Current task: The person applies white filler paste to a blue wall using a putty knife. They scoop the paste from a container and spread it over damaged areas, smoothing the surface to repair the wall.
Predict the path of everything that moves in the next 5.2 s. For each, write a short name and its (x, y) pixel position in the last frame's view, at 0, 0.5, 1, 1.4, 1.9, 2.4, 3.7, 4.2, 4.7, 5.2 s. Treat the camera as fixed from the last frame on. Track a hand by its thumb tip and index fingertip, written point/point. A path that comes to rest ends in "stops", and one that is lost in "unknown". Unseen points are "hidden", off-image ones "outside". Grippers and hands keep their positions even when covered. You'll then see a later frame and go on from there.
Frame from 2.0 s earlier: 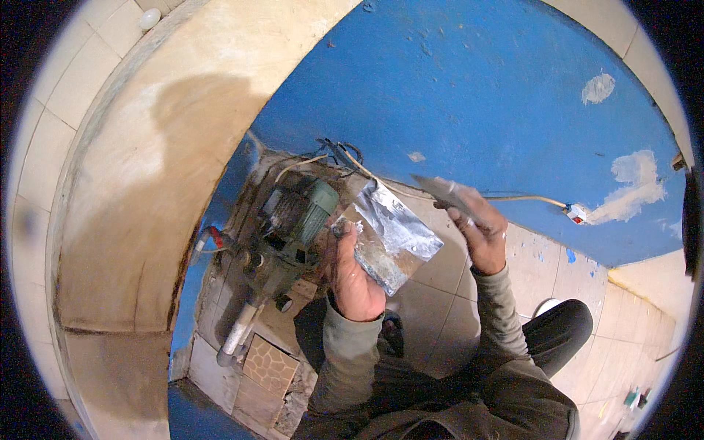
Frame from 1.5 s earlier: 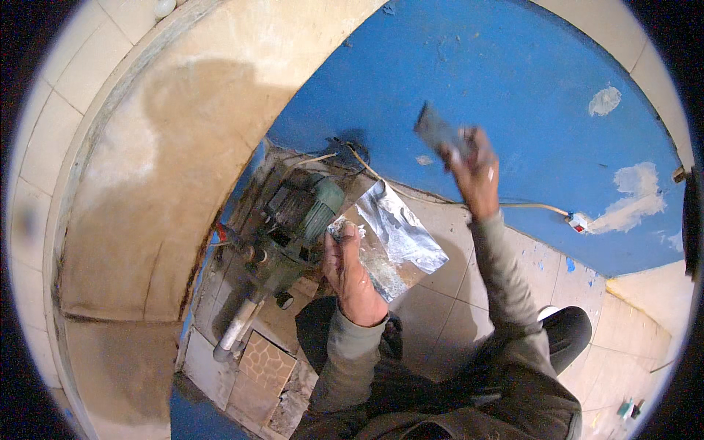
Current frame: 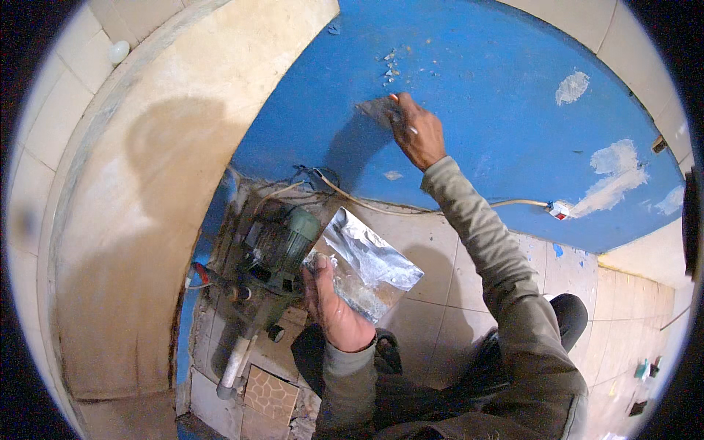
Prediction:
wide metal scraper plate with white filler: (364, 265) (360, 268) (355, 267) (360, 267) (367, 270) (354, 275) (362, 279) stops
small putty knife with red grip: (380, 110) (380, 115) (392, 115) (423, 100) (383, 65) (415, 109) (453, 132) (496, 116) (502, 85) (401, 158)
left hand: (320, 262)/(324, 244) (317, 264)/(322, 244) (313, 265)/(319, 247) (320, 264)/(326, 247) (324, 267)/(331, 250) (309, 271)/(319, 255) (317, 275)/(326, 256) (316, 271)/(325, 253) (321, 275)/(331, 257) (316, 278)/(322, 258)
right hand: (402, 118)/(400, 97) (392, 122)/(386, 102) (404, 135)/(400, 116) (425, 131)/(406, 107) (394, 104)/(372, 86) (419, 138)/(399, 118) (457, 158)/(443, 143) (492, 141)/(481, 121) (492, 107)/(473, 82) (410, 191)/(394, 177)

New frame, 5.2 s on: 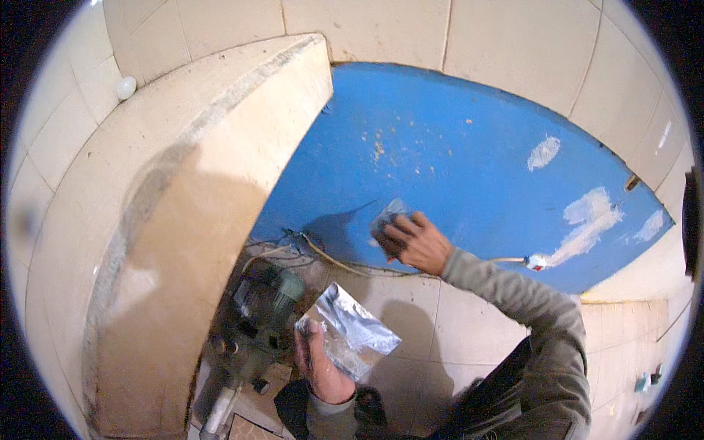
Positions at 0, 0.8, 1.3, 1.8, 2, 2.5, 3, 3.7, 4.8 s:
small putty knife with red grip: (389, 223) (408, 200) (362, 220) (346, 132) (458, 122) (424, 101) (405, 219) (422, 199) (415, 248)
left hand: (310, 327)/(316, 311) (323, 325)/(331, 309) (321, 322)/(327, 308) (313, 327)/(316, 308) (300, 331)/(305, 311) (305, 335)/(309, 316) (313, 332)/(318, 313) (320, 332)/(327, 312) (313, 337)/(314, 315)
right hand: (397, 253)/(383, 240) (407, 224)/(403, 196) (372, 233)/(366, 215) (351, 146)/(349, 117) (449, 145)/(470, 111) (414, 122)/(415, 84) (403, 235)/(394, 216) (425, 222)/(421, 205) (410, 267)/(407, 251)

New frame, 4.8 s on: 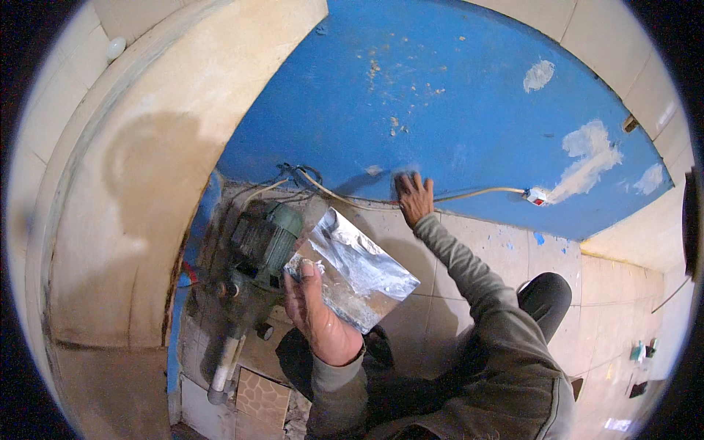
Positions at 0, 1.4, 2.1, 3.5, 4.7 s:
wide metal scraper plate with white filler: (352, 269) (360, 266) (348, 267) (371, 227) (379, 236)
small putty knife with red grip: (406, 180) (412, 187) (409, 190) (437, 225) (415, 98)
left hand: (304, 269)/(304, 247) (315, 264)/(318, 244) (307, 268)/(302, 248) (352, 240)/(356, 227) (359, 245)/(362, 240)
right hand: (403, 200)/(398, 184) (415, 200)/(405, 184) (421, 202)/(410, 184) (452, 234)/(443, 226) (426, 129)/(404, 104)

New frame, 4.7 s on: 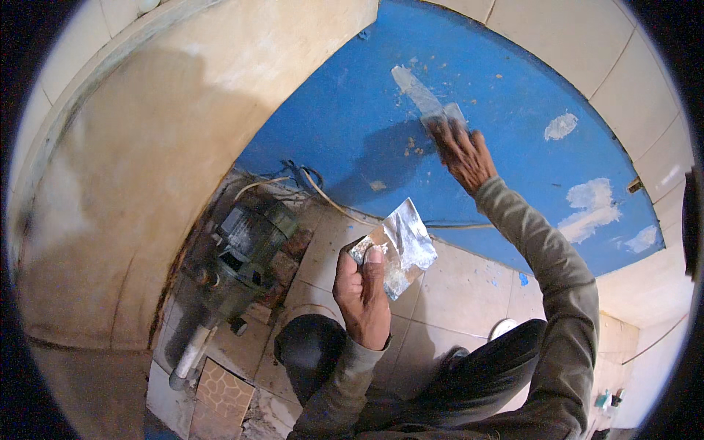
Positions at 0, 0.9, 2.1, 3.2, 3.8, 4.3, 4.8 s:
small putty knife with red grip: (445, 125) (442, 77) (474, 103) (499, 121) (452, 116) (496, 130) (437, 161)
right hand: (448, 157)/(434, 128) (445, 116)/(429, 85) (474, 128)/(459, 99) (498, 139)/(493, 107) (442, 133)/(451, 100) (491, 152)/(488, 117) (431, 184)/(428, 153)

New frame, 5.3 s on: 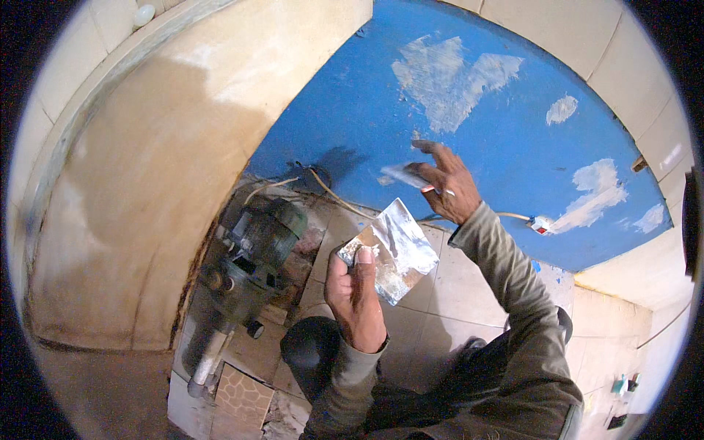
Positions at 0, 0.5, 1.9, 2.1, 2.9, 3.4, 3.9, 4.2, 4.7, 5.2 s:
wide metal scraper plate with white filler: (389, 252) (390, 251) (393, 253) (389, 253) (374, 247) (379, 244) (414, 244) (382, 243) (352, 256) (357, 256)
small putty knife with red grip: (408, 177) (389, 163) (433, 150) (431, 124) (451, 149) (450, 228) (478, 230) (452, 219) (422, 220) (424, 181)
left hand: (367, 251)/(370, 240) (366, 251)/(370, 243) (367, 252)/(373, 250) (363, 252)/(370, 251) (340, 242)/(344, 230) (341, 240)/(346, 223) (408, 266)/(416, 245) (363, 251)/(362, 240) (316, 268)/(319, 253) (324, 267)/(330, 251)
right hand: (423, 180)/(411, 161) (406, 171)/(398, 161) (432, 173)/(422, 150) (432, 145)/(419, 115) (452, 167)/(442, 142) (460, 240)/(448, 223) (490, 232)/(476, 228) (463, 227)/(454, 217) (451, 220)/(422, 205) (427, 203)/(438, 162)

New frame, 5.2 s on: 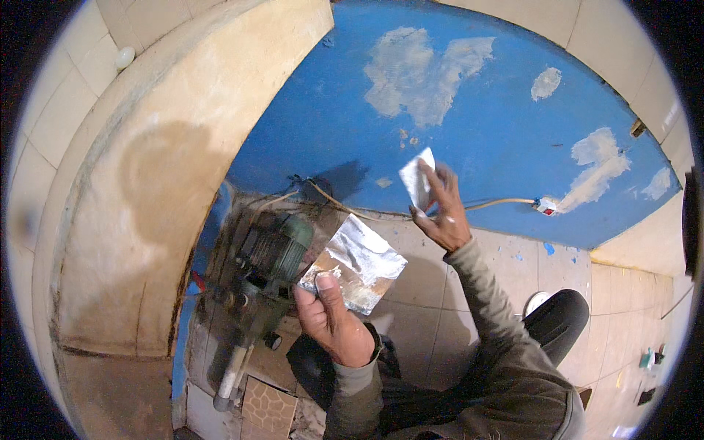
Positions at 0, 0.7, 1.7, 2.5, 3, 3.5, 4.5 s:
wide metal scraper plate with white filler: (354, 264) hidden (363, 268) (370, 268) stops
small putty knife with red grip: (419, 179) (433, 141) (407, 146) (416, 178) (422, 170) (433, 210) (419, 155)
right hand: (425, 201)/(431, 158) (447, 159)/(429, 138) (395, 164)/(407, 138) (402, 193)/(423, 166) (417, 183)/(423, 162) (450, 215)/(434, 211) (432, 159)/(424, 155)

